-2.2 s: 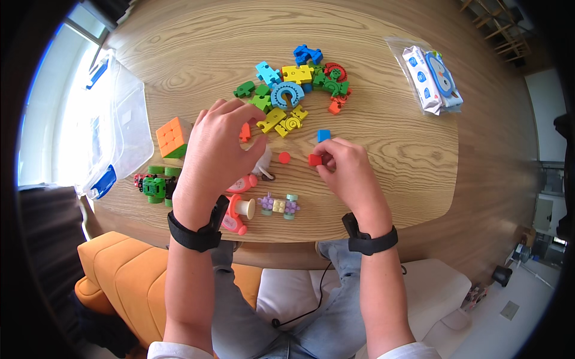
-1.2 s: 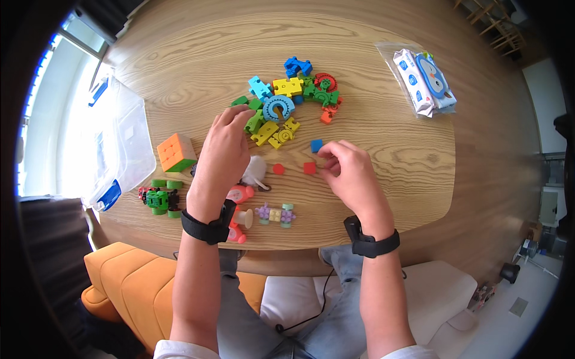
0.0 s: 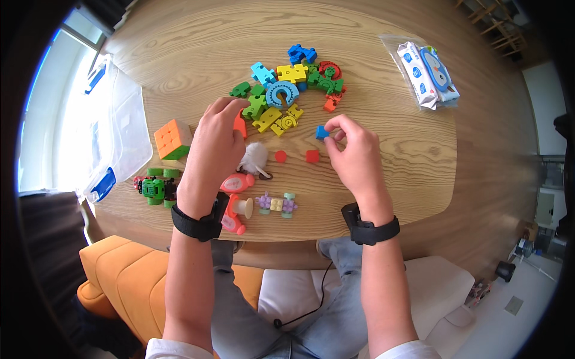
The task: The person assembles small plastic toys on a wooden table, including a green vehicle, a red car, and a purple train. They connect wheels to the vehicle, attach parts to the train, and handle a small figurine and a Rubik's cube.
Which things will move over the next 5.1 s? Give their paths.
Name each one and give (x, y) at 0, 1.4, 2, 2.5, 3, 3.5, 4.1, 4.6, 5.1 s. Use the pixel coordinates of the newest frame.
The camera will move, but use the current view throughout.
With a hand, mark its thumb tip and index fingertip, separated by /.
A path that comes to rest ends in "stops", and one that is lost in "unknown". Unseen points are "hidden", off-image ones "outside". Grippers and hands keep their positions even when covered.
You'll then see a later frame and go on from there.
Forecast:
small blue cube: (322, 133) (315, 153) (314, 153) (312, 154) (312, 154) (312, 154) (313, 168) (299, 192) (304, 190)
small green cube: (258, 91) (258, 91) (258, 91) (258, 91) (257, 92) (250, 87) (320, 135) (328, 129) (328, 129)
left hand: (225, 132)/(244, 104) (229, 128)/(246, 102) (244, 115)/(255, 97) (246, 121)/(259, 93) (244, 127)/(263, 95) (238, 111)/(257, 90) (286, 136)/(312, 122) (279, 135)/(287, 123) (286, 143)/(294, 130)
right hand: (329, 139)/(329, 129) (317, 156)/(326, 135) (317, 157)/(321, 140) (319, 158)/(321, 136) (317, 157)/(319, 135) (321, 157)/(324, 135) (313, 138)/(321, 101) (330, 154)/(329, 145) (310, 195)/(307, 180)

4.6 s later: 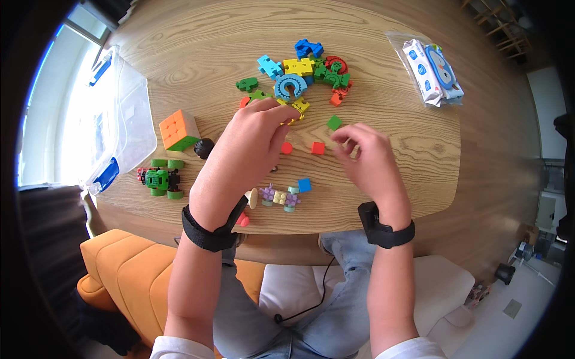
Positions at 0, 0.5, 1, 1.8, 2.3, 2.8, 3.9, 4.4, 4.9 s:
small blue cube: (305, 185) (310, 182) (321, 146) stops
small green cube: (334, 123) (334, 123) (334, 123) (334, 123) (334, 123) (335, 124) (335, 149) stops
left hand: (286, 126)/(294, 115) (293, 135)/(301, 123) (293, 146)/(306, 128) (295, 144)/(307, 130) (292, 143)/(305, 130) (292, 144)/(305, 130) (301, 151)/(314, 140) (251, 109)/(268, 92) (241, 109)/(258, 94)
right hand: (336, 148)/(335, 138) (315, 188)/(312, 173) (324, 154)/(323, 140) (323, 155)/(322, 143) (325, 154)/(323, 144) (348, 143)/(335, 119) (336, 158)/(333, 142) stops

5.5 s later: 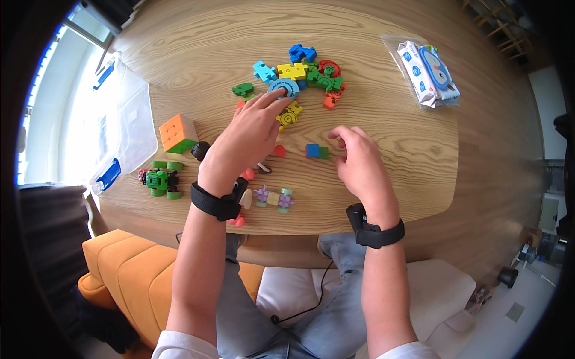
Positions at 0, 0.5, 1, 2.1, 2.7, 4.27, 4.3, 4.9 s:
light blue ring-shaped puzzle piece: (283, 90) (277, 89) (282, 100) (285, 148) stops
left hand: (273, 123)/(288, 98) (261, 117)/(281, 91) (257, 134)/(280, 92) (265, 141)/(271, 126) (263, 143)/(268, 132) (272, 162)/(274, 135) (272, 161)/(274, 135) (274, 165)/(274, 136)
right hand: (337, 158)/(332, 137) (339, 155)/(332, 136) (327, 141)/(327, 118) (303, 160)/(282, 132) (305, 158)/(279, 134) (302, 153)/(281, 132) stops

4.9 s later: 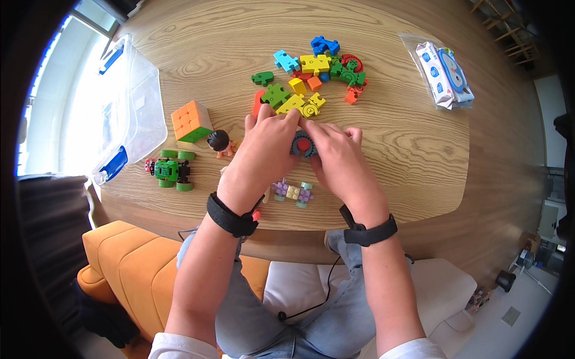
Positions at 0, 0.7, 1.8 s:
small red cylinder: (304, 144) (305, 139) (327, 162)
left hand: (292, 158)/(293, 128) (299, 143)/(303, 93) (321, 168)/(333, 127)
right hand: (320, 146)/(300, 125) (312, 161)/(308, 107) (354, 153)/(349, 127)

